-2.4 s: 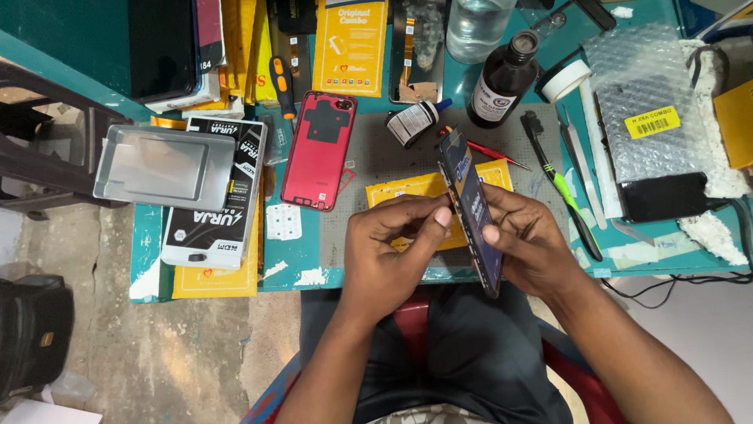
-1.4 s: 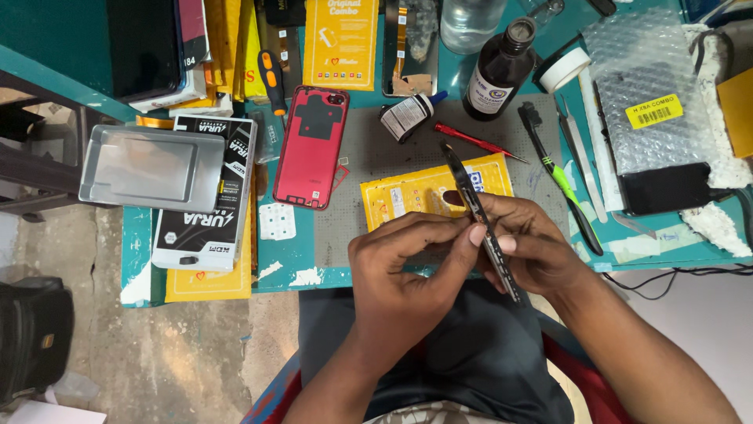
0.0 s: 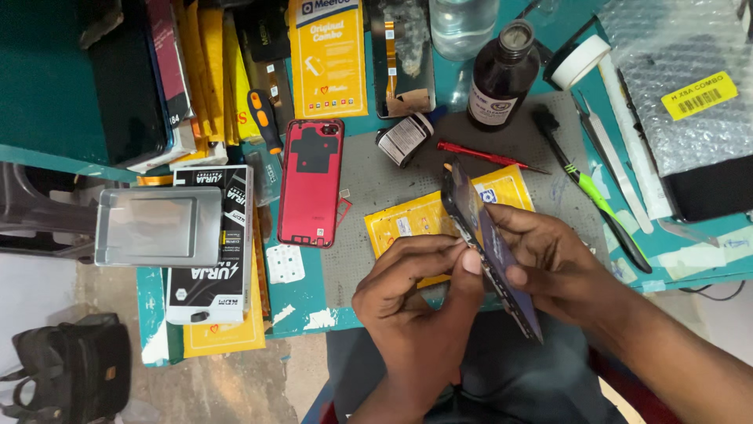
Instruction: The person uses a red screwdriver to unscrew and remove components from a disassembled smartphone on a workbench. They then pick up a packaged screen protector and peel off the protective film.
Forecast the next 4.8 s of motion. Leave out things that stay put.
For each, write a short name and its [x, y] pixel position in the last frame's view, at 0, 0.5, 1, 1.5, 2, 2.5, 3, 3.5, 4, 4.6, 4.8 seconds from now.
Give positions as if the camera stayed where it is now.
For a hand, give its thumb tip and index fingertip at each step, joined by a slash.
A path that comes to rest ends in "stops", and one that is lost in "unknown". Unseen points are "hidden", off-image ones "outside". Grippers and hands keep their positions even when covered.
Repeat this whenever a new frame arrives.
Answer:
black smartphone: [493, 252] [488, 249] [480, 252] [478, 253] [478, 253] [477, 255] [474, 254] [476, 255] [469, 254] [475, 252] [482, 254]
clear printed protective screen film: [499, 251] [493, 248] [485, 252] [483, 252] [482, 252] [482, 254] [479, 253] [481, 254] [473, 253] [480, 251] [486, 253]
left hand: [475, 254]/[463, 251] [466, 260]/[457, 256] [458, 266]/[449, 260] [456, 265]/[449, 259] [453, 267]/[449, 260] [454, 269]/[449, 258] [451, 267]/[447, 256] [452, 271]/[447, 260] [446, 268]/[441, 261] [454, 260]/[445, 256] [462, 267]/[458, 260]
right hand: [514, 275]/[467, 220] [504, 279]/[462, 215] [493, 285]/[465, 214] [491, 284]/[467, 212] [490, 285]/[464, 215] [491, 288]/[467, 213] [489, 285]/[462, 216] [489, 289]/[463, 215] [487, 288]/[467, 213] [490, 280]/[465, 211] [497, 283]/[459, 217]

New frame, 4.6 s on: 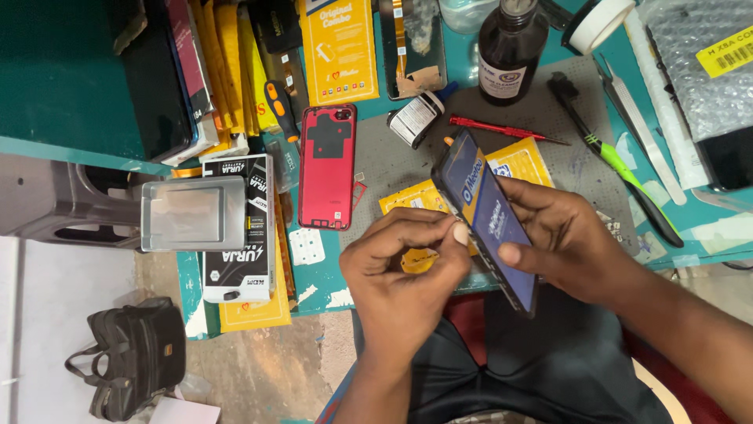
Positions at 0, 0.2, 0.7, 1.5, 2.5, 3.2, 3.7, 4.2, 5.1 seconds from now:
black smartphone: [486, 224] [492, 226] [492, 225] [485, 222] [488, 218] [493, 221] [497, 222] [484, 205] [446, 196]
clear printed protective screen film: [491, 223] [497, 225] [497, 224] [489, 221] [493, 218] [498, 220] [503, 221] [490, 204] [443, 197]
left hand: [461, 231]/[450, 227] [467, 237]/[462, 230] [469, 236]/[461, 229] [461, 235]/[450, 232] [468, 235]/[455, 215] [479, 226]/[464, 222] [470, 231]/[465, 218] [493, 258]/[452, 193] [438, 217]/[431, 162]
right hand: [503, 253]/[480, 184] [509, 256]/[474, 191] [510, 255]/[475, 190] [503, 258]/[480, 184] [503, 250]/[487, 181] [513, 249]/[476, 185] [517, 241]/[475, 192] [510, 226]/[482, 179] [493, 285]/[478, 204]

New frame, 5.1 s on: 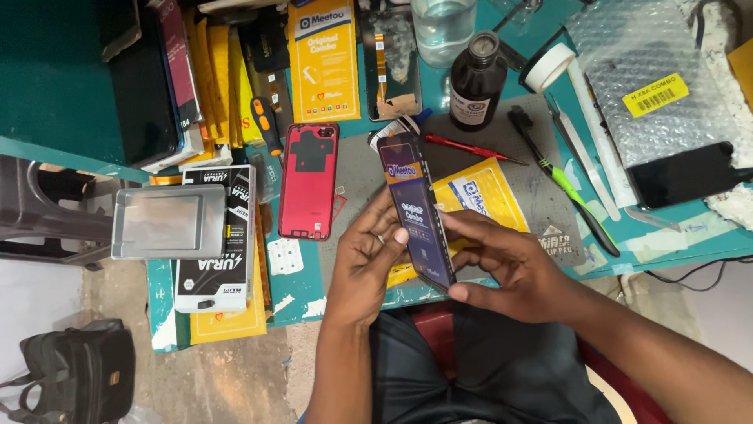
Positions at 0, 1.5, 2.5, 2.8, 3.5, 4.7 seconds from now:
black smartphone: [416, 212] [430, 207] [434, 202] [434, 201] [426, 198] [402, 194]
clear printed protective screen film: [414, 213] [430, 207] [434, 202] [434, 201] [426, 198] [402, 194]
left hand: [409, 231]/[403, 182] [404, 246]/[390, 186] [408, 256]/[392, 198] [408, 258]/[391, 193] [443, 284]/[376, 181] [346, 194]/[426, 167]
right hand: [458, 293]/[445, 219] [485, 239]/[460, 183] [483, 221]/[463, 193] [485, 220]/[466, 188] [480, 216]/[461, 180] [455, 184]/[466, 173]

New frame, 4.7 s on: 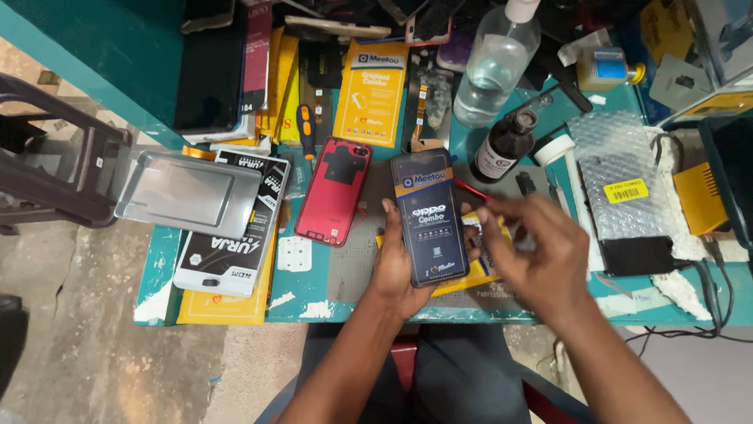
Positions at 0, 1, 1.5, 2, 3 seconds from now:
black smartphone: [429, 217] [439, 221] [431, 218] [440, 222] [445, 224]
clear printed protective screen film: [429, 217] [439, 223] [447, 263] [445, 271] [447, 272]
left hand: [381, 205]/[452, 200] [372, 223]/[462, 219] [362, 219]/[464, 213] [367, 234]/[474, 229] [370, 229]/[476, 230]
right hand: [485, 217]/[494, 210] [454, 189]/[455, 177] [465, 296]/[470, 298] [461, 317]/[452, 313] [458, 316]/[451, 311]

